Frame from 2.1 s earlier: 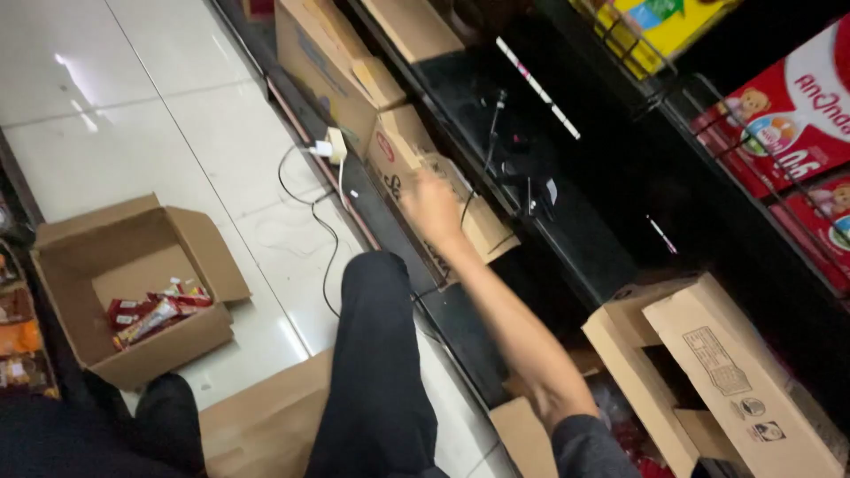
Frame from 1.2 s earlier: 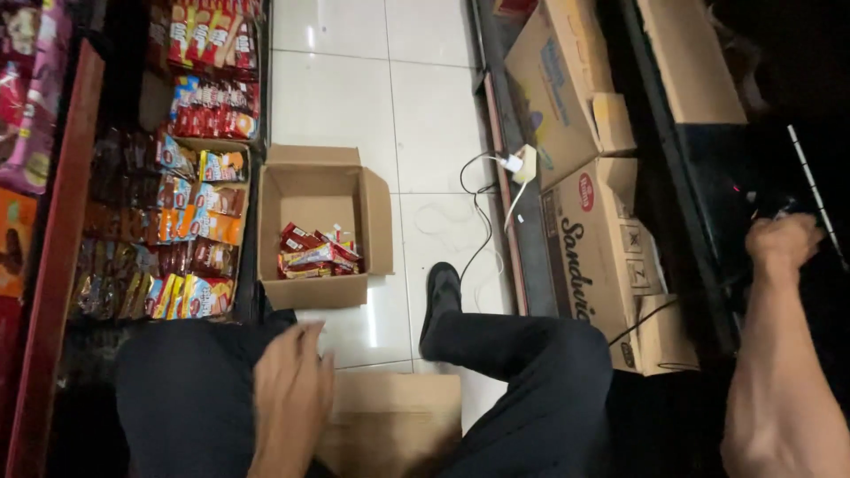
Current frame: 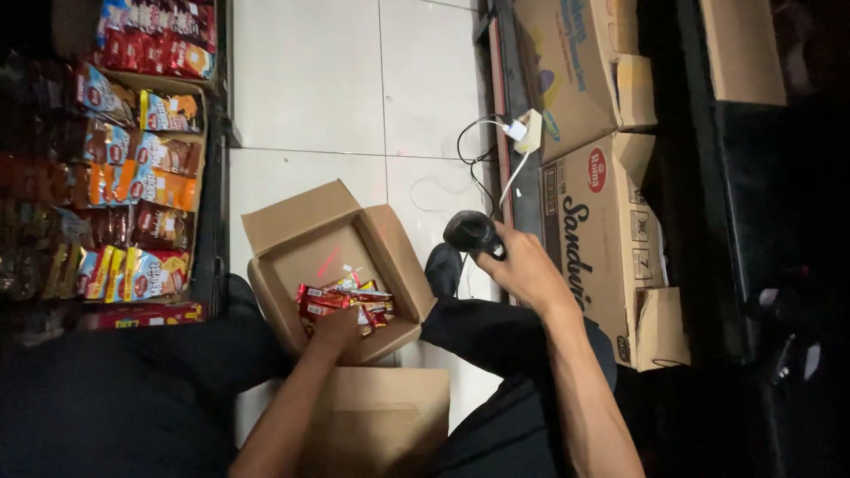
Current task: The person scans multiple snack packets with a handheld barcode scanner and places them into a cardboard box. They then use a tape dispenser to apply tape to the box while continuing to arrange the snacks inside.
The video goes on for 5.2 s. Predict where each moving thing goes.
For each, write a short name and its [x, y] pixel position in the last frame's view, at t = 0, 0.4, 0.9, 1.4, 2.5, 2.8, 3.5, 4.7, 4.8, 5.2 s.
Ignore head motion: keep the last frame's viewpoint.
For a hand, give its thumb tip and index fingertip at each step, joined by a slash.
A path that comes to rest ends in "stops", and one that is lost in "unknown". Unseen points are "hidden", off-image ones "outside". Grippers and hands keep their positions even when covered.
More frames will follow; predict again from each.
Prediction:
black handheld barcode scanner: [474, 235] [474, 224] [472, 230] [432, 264] [391, 281] [391, 282] [408, 261] [408, 284] [407, 281] [407, 277]
red snack packet: hidden hidden [355, 267] [330, 246] [349, 240] [350, 241] [339, 272] [334, 256] stops
left hand: [365, 333]/[361, 328] [352, 313]/[348, 305] [362, 268]/[348, 260] [325, 212]/[343, 224] [339, 227]/[348, 229] [341, 229]/[351, 230] [338, 270]/[337, 265] [344, 260]/[351, 265] [342, 263]/[348, 265] [353, 261]/[357, 261]
right hand: [478, 264]/[483, 256] [477, 249]/[482, 241] [482, 255]/[484, 242] [444, 286]/[450, 269] [407, 302]/[416, 287] [409, 306]/[414, 285] [425, 288]/[422, 249] [416, 305]/[427, 294] [412, 304]/[428, 297] [413, 299]/[428, 293]

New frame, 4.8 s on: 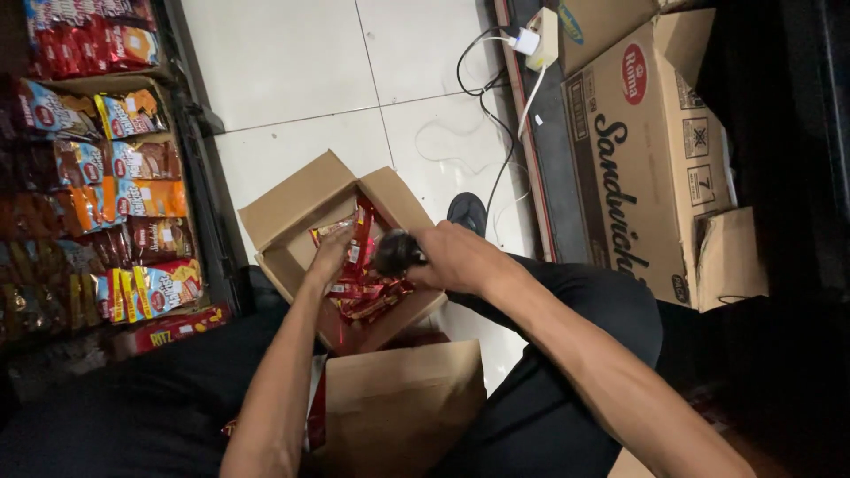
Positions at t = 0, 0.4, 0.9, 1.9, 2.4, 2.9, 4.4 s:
black handheld barcode scanner: [398, 254] [397, 250] [398, 248] [404, 247] [403, 247] [402, 251] [407, 213]
red snack packet: [359, 239] [359, 240] [361, 237] [365, 237] [368, 231] [371, 224] [340, 215]
left hand: [345, 233]/[353, 233] [353, 230]/[360, 228] [352, 230]/[357, 228] [356, 234]/[357, 231] [360, 233]/[359, 227] [368, 224]/[370, 215] [375, 256]/[376, 246]
right hand: [407, 280]/[427, 266] [406, 275]/[424, 263] [408, 275]/[435, 271] [421, 270]/[434, 261] [420, 270]/[433, 260] [421, 270]/[428, 258] [431, 236]/[430, 217]

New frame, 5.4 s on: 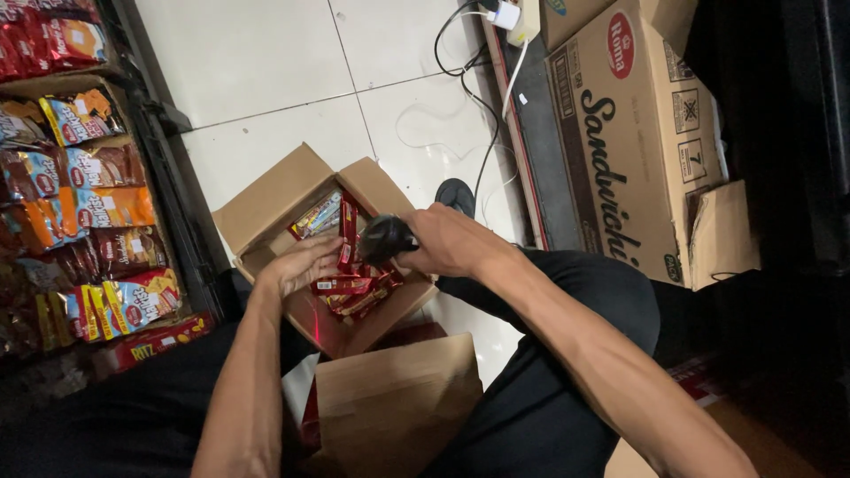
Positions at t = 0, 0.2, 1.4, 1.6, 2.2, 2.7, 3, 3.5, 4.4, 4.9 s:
black handheld barcode scanner: [388, 239] [389, 238] [392, 216] [396, 216] [394, 239] [394, 245] [391, 251] [393, 248] [389, 223] [389, 221]
red snack packet: hidden hidden [329, 267] [343, 254] [343, 229] [341, 229] [343, 229] [346, 231] [334, 225] [328, 217]
left hand: [340, 237]/[339, 231] [341, 238]/[340, 234] [338, 270]/[339, 262] [333, 256]/[333, 249] [327, 219]/[332, 211] [325, 222]/[327, 218] [327, 222]/[327, 218] [331, 219]/[331, 216] [338, 262]/[341, 252] [324, 222]/[324, 187]
right hand: [399, 264]/[411, 257] [399, 265]/[413, 257] [414, 238]/[405, 205] [420, 240]/[412, 206] [415, 255]/[414, 232] [410, 264]/[411, 246] [413, 264]/[410, 248] [414, 260]/[419, 246] [414, 249]/[407, 218] [417, 240]/[407, 215]

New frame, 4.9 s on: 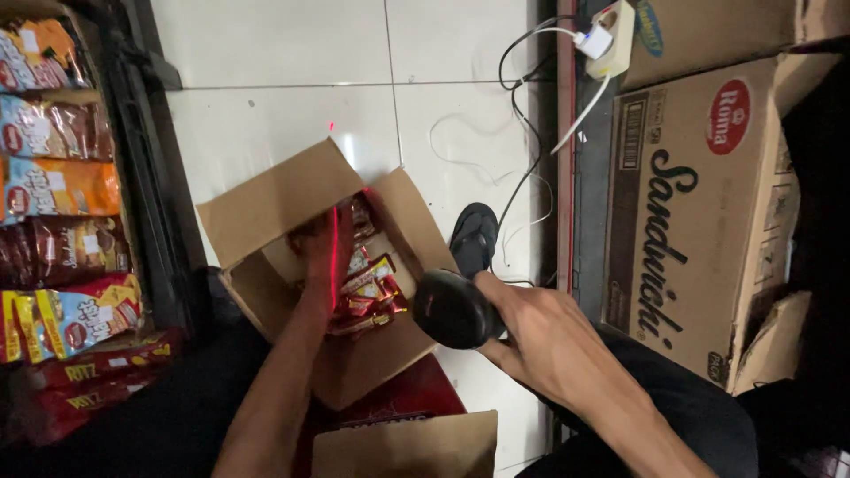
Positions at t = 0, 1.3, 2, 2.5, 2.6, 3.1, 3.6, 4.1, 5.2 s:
black handheld barcode scanner: [456, 309] [460, 314] [444, 339] [446, 336] [447, 333] [449, 327] [452, 311] [458, 296] [461, 278]
red snack packet: hidden [342, 273] [354, 270] [360, 256] [360, 253] [369, 268] [360, 219] [338, 232] [331, 223]
left hand: [333, 237]/[341, 199] [343, 298]/[338, 288] [355, 254]/[366, 262] [357, 254]/[355, 250] [358, 252]/[354, 246] [366, 264]/[357, 251] [388, 246]/[361, 217] [339, 238]/[340, 236] [358, 274]/[357, 264]
right hand: [488, 342]/[482, 309] [483, 346]/[488, 326] [463, 366]/[476, 349] [465, 364]/[473, 342] [465, 363]/[475, 343] [472, 350]/[482, 328] [466, 350]/[484, 315] [469, 325]/[481, 288] [483, 309]/[483, 277]

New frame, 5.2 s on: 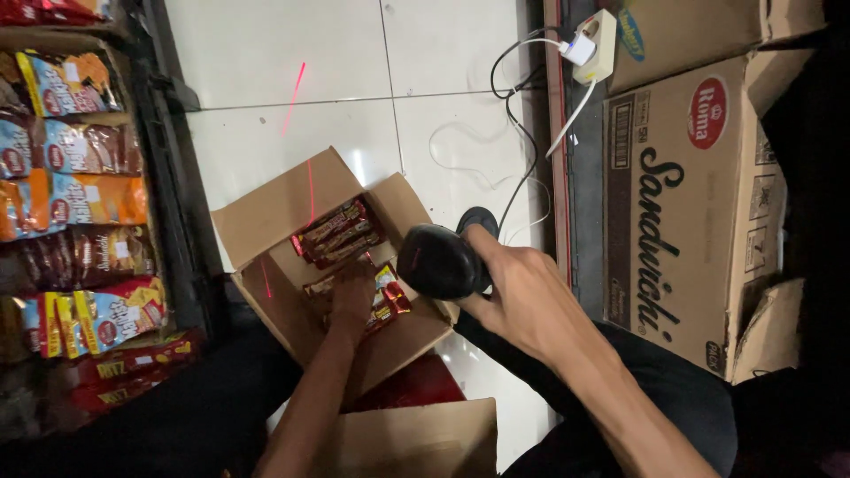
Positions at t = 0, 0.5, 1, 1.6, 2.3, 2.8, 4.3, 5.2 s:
black handheld barcode scanner: [442, 263] [448, 256] [443, 273] [435, 284] [435, 287] [435, 290] [437, 282] [453, 260]
red snack packet: [337, 279] [348, 279] [351, 243] [364, 231] [375, 236] [379, 231] [378, 219] [340, 226]
left hand: [362, 276]/[361, 267] [364, 262]/[372, 255] [344, 237]/[354, 232] [352, 213]/[373, 223] [364, 215]/[387, 228] [366, 212]/[386, 221] [371, 195]/[389, 184] [366, 231]/[352, 218]
right hand: [464, 290]/[461, 261] [464, 292]/[472, 260] [463, 303]/[469, 272] [454, 317]/[457, 287] [457, 321]/[462, 296] [461, 321]/[464, 295] [463, 312]/[468, 277] [477, 291]/[480, 264]

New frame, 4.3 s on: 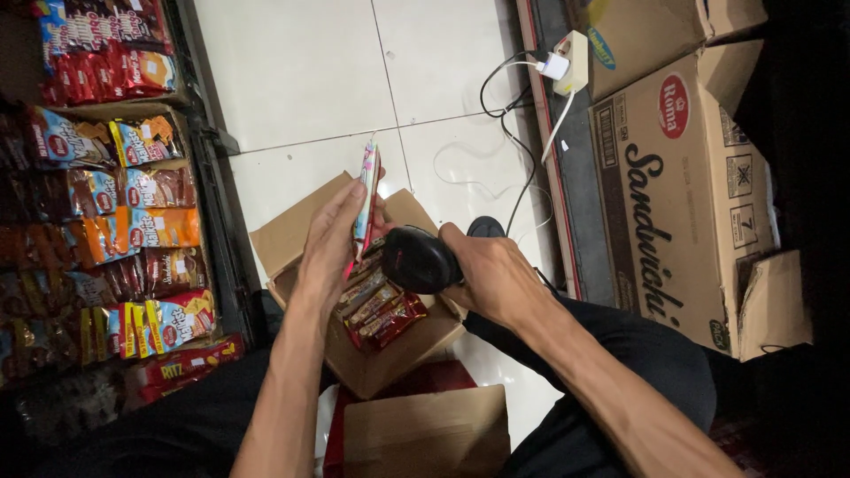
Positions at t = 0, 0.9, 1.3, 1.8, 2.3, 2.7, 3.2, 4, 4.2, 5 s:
black handheld barcode scanner: [421, 260] [434, 241] [432, 238] [431, 240] [429, 267] [423, 265] [422, 264] [423, 257] [424, 256] [430, 248]
red snack packet: [364, 206] [351, 234] [346, 234] [346, 234] hidden hidden hidden hidden hidden hidden
red snack packet: hidden hidden [357, 289] [357, 289] [372, 235] [377, 227] [380, 222] [394, 214] [391, 212] [351, 238]
left hand: [358, 188]/[378, 184] [375, 240]/[363, 229] [374, 294]/[371, 293] [373, 297]/[366, 280] [361, 225]/[389, 222] [364, 213]/[385, 217] [367, 211]/[388, 211] [398, 214]/[390, 177] [395, 214]/[387, 176] [362, 259]/[365, 260]
right hand: [447, 285]/[447, 254] [457, 266]/[457, 241] [447, 261]/[453, 239] [448, 263]/[453, 240] [455, 289]/[449, 259] [449, 286]/[443, 254] [448, 284]/[446, 260] [451, 281]/[447, 252] [453, 279]/[448, 251] [461, 276]/[454, 249]

